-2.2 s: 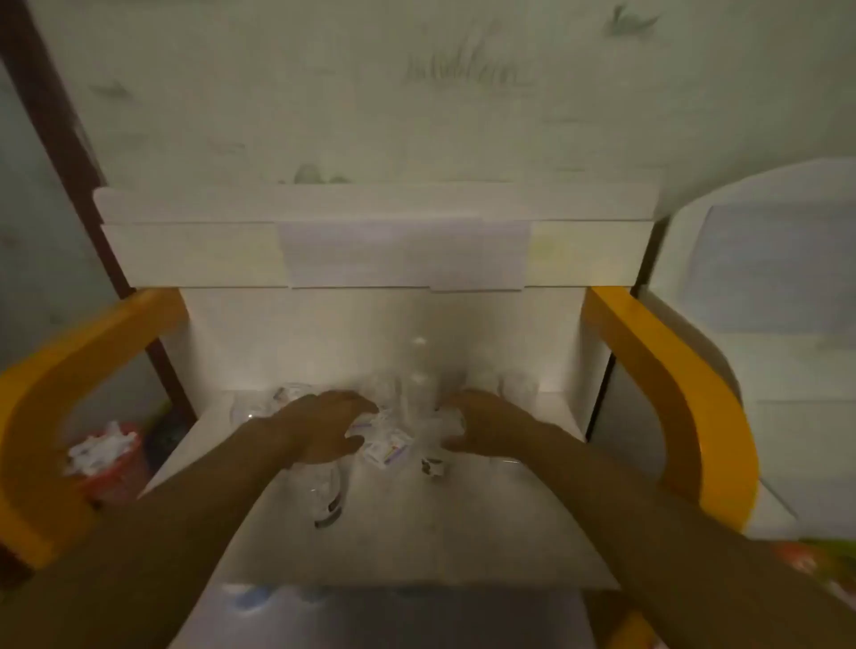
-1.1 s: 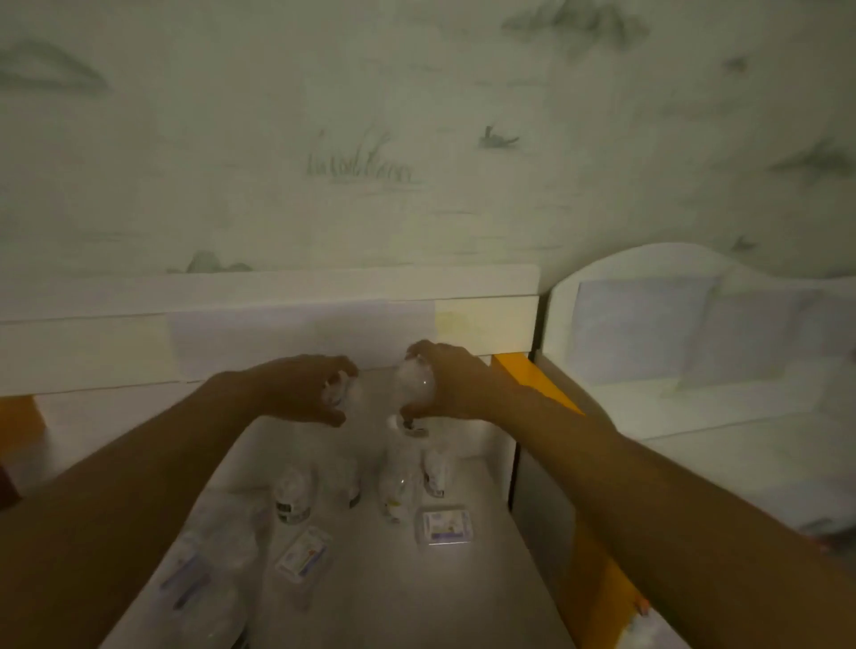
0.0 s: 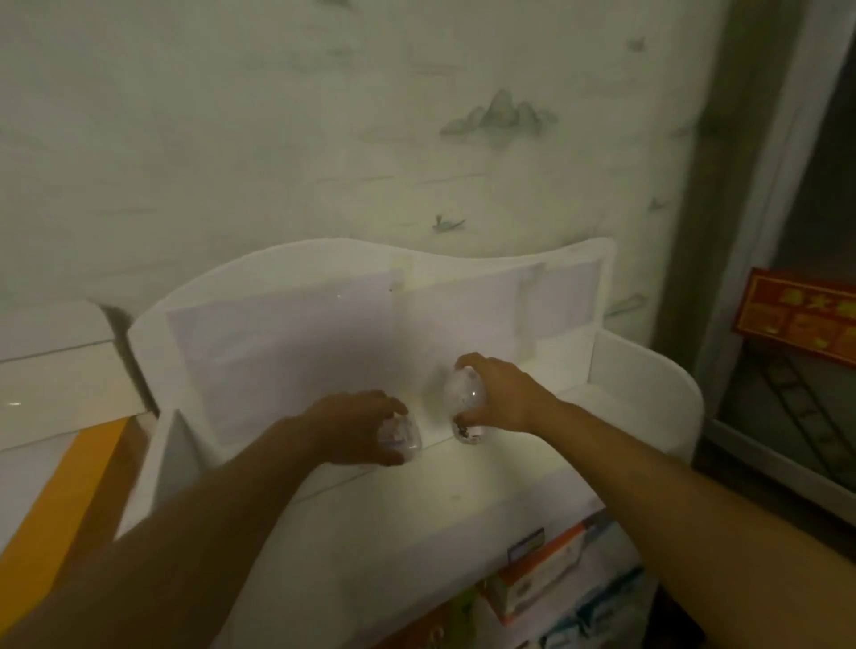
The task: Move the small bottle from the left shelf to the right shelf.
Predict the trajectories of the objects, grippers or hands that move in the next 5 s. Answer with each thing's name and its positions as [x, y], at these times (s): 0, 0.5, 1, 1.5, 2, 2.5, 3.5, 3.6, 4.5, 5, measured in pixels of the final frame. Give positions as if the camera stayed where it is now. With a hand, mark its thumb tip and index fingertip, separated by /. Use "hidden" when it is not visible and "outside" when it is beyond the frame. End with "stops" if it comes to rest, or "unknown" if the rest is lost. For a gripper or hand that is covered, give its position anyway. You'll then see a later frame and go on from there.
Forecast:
small clear box with purple label: [399, 435] [487, 438] [498, 438] [479, 441] [461, 442] stops
round clear plastic bottle: [464, 401] [566, 411] [578, 397] stops
left hand: [408, 454]/[410, 403] [498, 451]/[491, 413] [517, 443]/[506, 412] [494, 446]/[487, 414] [445, 404]/[443, 383] [149, 432]/[164, 401] outside outside outside outside
right hand: [451, 422]/[454, 366] [551, 422]/[558, 378] [576, 401]/[578, 369] [576, 387]/[578, 345] [509, 359]/[499, 342] [311, 384]/[304, 368] outside outside outside outside

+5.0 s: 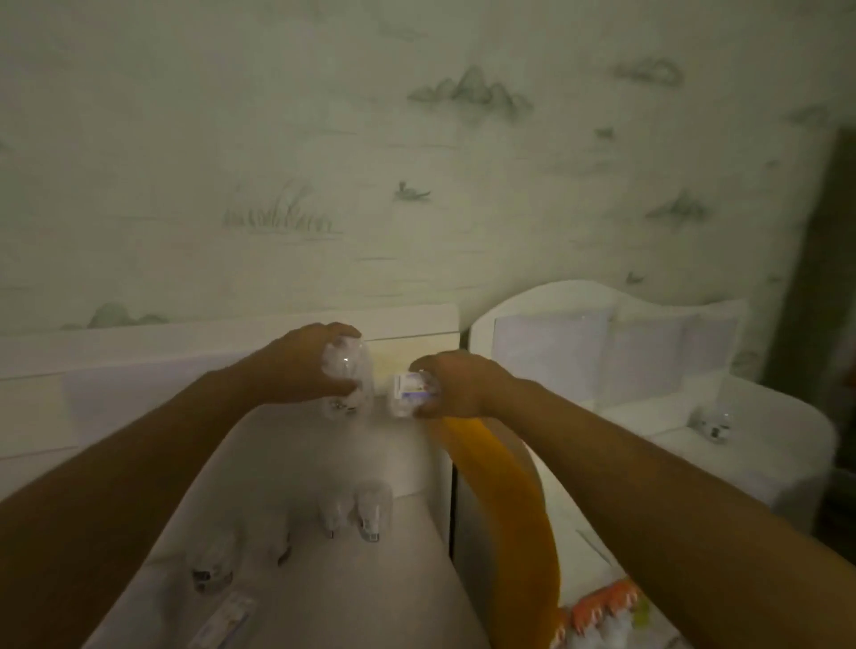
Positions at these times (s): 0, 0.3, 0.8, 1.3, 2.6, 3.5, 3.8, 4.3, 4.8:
round clear plastic bottle: [345, 375] [446, 357] [618, 409] [606, 445] [712, 434] [704, 426] stops
small clear box with purple label: [413, 391] [516, 376] [666, 413] [643, 469] hidden [613, 464] stops
left hand: [361, 390]/[360, 336] [459, 370]/[455, 316] [633, 417]/[618, 376] [622, 457]/[610, 420] [726, 444]/[717, 416] [688, 391]/[675, 377] [624, 374]/[612, 359] [492, 428]/[470, 400] [317, 601]/[299, 537]
right hand: [411, 411]/[416, 385] [509, 393]/[509, 358] [666, 430]/[650, 400] [649, 485]/[638, 466] [735, 408]/[725, 398] [715, 381]/[697, 361] [648, 367]/[627, 350] [552, 404]/[524, 377] [440, 483]/[416, 446]

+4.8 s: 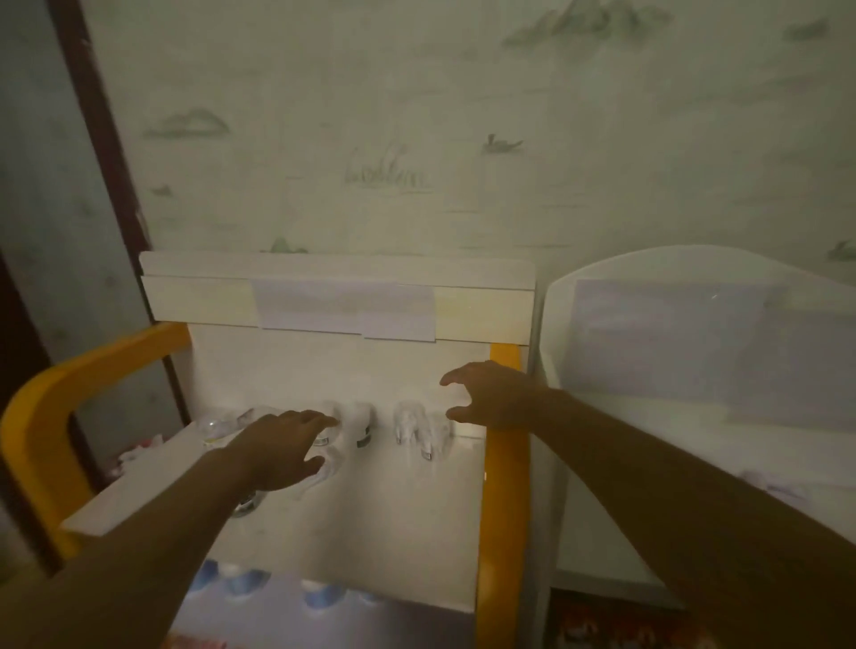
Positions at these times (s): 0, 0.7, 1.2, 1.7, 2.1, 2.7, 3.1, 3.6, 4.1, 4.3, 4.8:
small clear box with purple label: hidden [308, 457] [321, 462] [334, 400] [422, 322] [718, 447] [721, 474] [750, 478] [771, 485] [775, 477] [769, 477]
small clear bottle with black label: [360, 424] [360, 424] [358, 426] [380, 381] [481, 321] outside outside outside outside outside [773, 449]
left hand: [329, 456]/[336, 414] [293, 441]/[308, 416] [315, 483]/[341, 443] [321, 418]/[359, 388] [418, 345]/[442, 306] [699, 466]/[748, 424] [702, 489]/[752, 453] [748, 495]/[764, 456] [781, 497]/[779, 462] [804, 490]/[791, 449] [671, 438]/[667, 422]
right hand: [443, 412]/[442, 379] [357, 398]/[360, 379] [346, 427]/[356, 394] [366, 395]/[375, 358] [468, 330]/[482, 278] [855, 494]/outside outside outside outside outside [751, 463]/[727, 421]

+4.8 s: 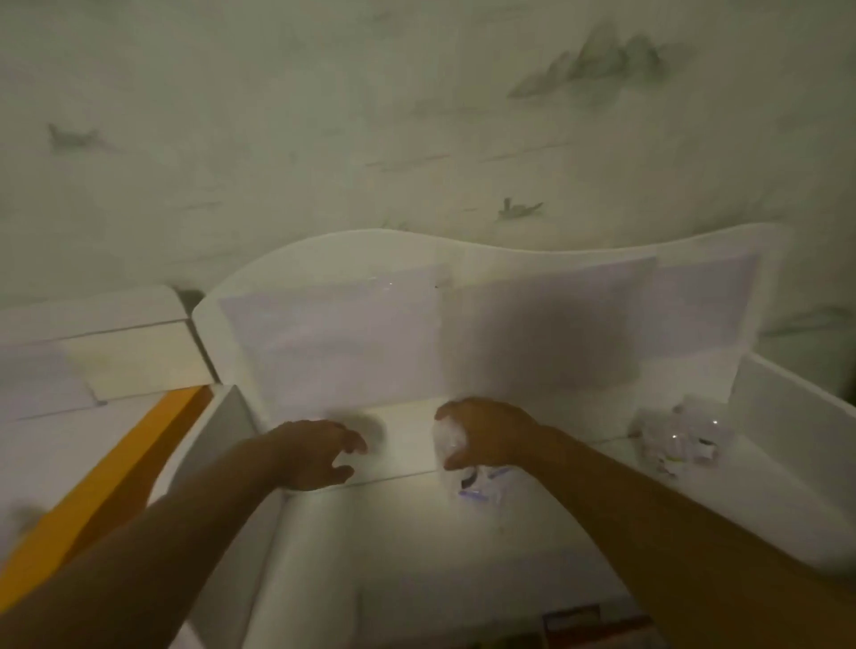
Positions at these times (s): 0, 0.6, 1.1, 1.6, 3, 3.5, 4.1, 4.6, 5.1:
small clear bottle with black label: [453, 452] [333, 500] [322, 497] stops
small clear bottle with black label: outside outside outside outside outside outside outside [38, 448] [383, 503]
small clear bottle with white contents: hidden hidden hidden hidden outside outside outside outside [227, 504]
left hand: [358, 466]/[371, 440] [301, 460]/[319, 435] [239, 427]/[262, 390] [128, 438]/[141, 390] outside outside outside outside [265, 512]/[303, 438]
right hand: [445, 470]/[438, 419] [315, 522]/[316, 470] [290, 515]/[302, 449] [234, 399]/[241, 373] outside outside outside outside/[52, 383] [342, 513]/[375, 424]

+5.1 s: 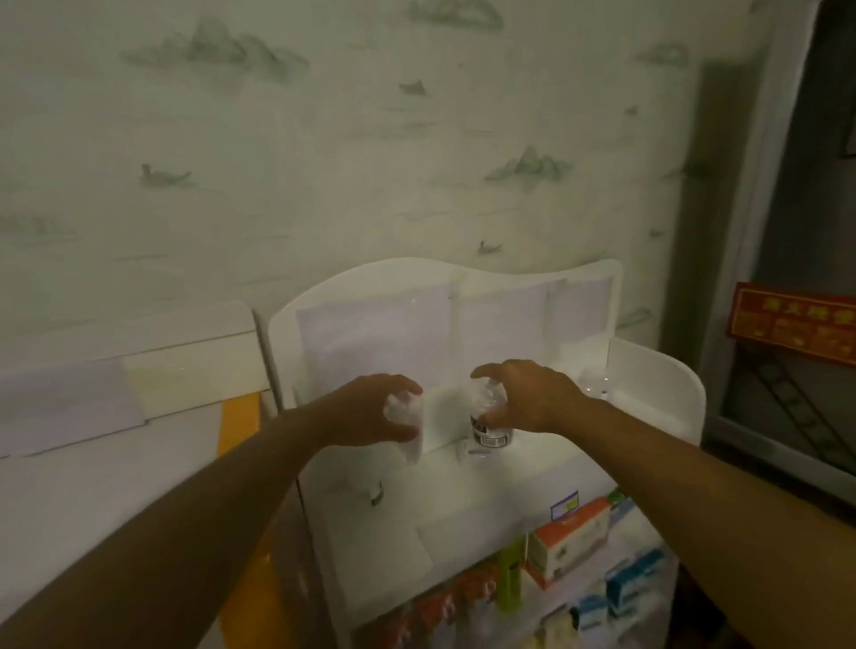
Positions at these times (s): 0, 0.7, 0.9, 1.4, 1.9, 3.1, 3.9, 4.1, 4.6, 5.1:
small clear bottle with black label: [490, 413] [432, 459] [423, 456] [404, 467] stops
small clear bottle with white contents: [405, 424] [396, 477] [395, 480] [386, 495] [391, 485] hidden hidden hidden hidden hidden
small clear bottle with dark label: outside outside outside outside outside outside outside outside outside [177, 410]
round clear plastic bottle: hidden hidden hidden hidden hidden outside outside outside outside [183, 371]
left hand: [420, 432]/[420, 390] [395, 499]/[401, 462] [386, 504]/[399, 465] [381, 518]/[385, 473] [315, 403]/[311, 385] outside outside outside outside [185, 420]/[206, 360]
right hand: [473, 419]/[469, 371] [426, 466]/[421, 425] [421, 465]/[411, 429] [405, 476]/[390, 439] [379, 380]/[368, 360] outside/[4, 561] outside outside outside [237, 404]/[238, 319]

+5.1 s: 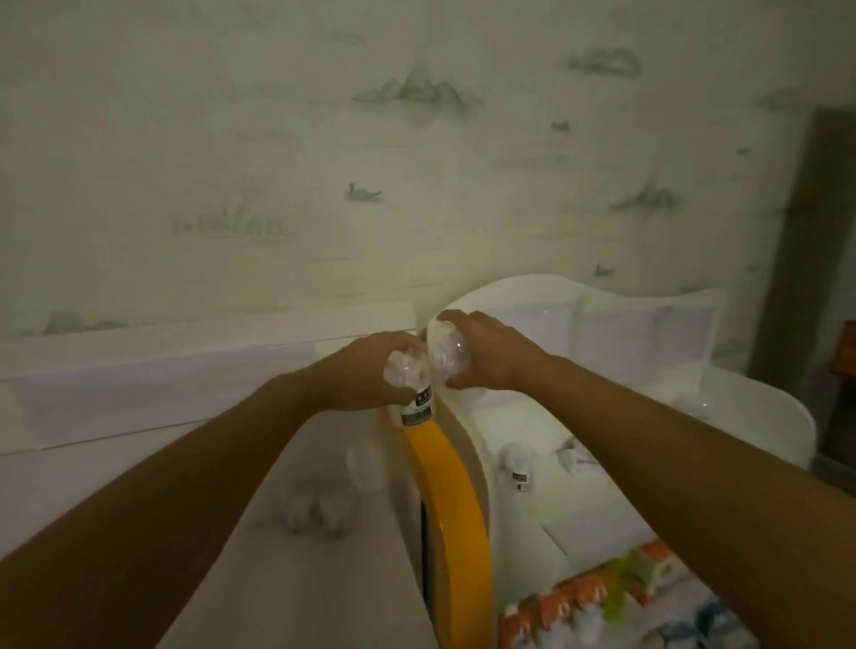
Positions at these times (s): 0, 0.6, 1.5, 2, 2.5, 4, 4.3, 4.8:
small clear bottle with dark label: [411, 385] [564, 458] [520, 481] hidden hidden hidden hidden hidden
round clear plastic bottle: [448, 351] [630, 404] [605, 407] [706, 403] [742, 413] hidden hidden hidden
left hand: [417, 394]/[427, 347] [567, 467]/[567, 424] [563, 471]/[553, 455] [648, 423]/[649, 414] [681, 424]/[681, 417] [170, 642]/[175, 574] outside outside
right hand: [445, 387]/[440, 316] [599, 438]/[588, 377] [588, 436]/[585, 396] [684, 429]/[680, 399] [723, 439]/[717, 409] [366, 489]/[347, 454] [257, 547]/[242, 511] [147, 571]/[137, 540]

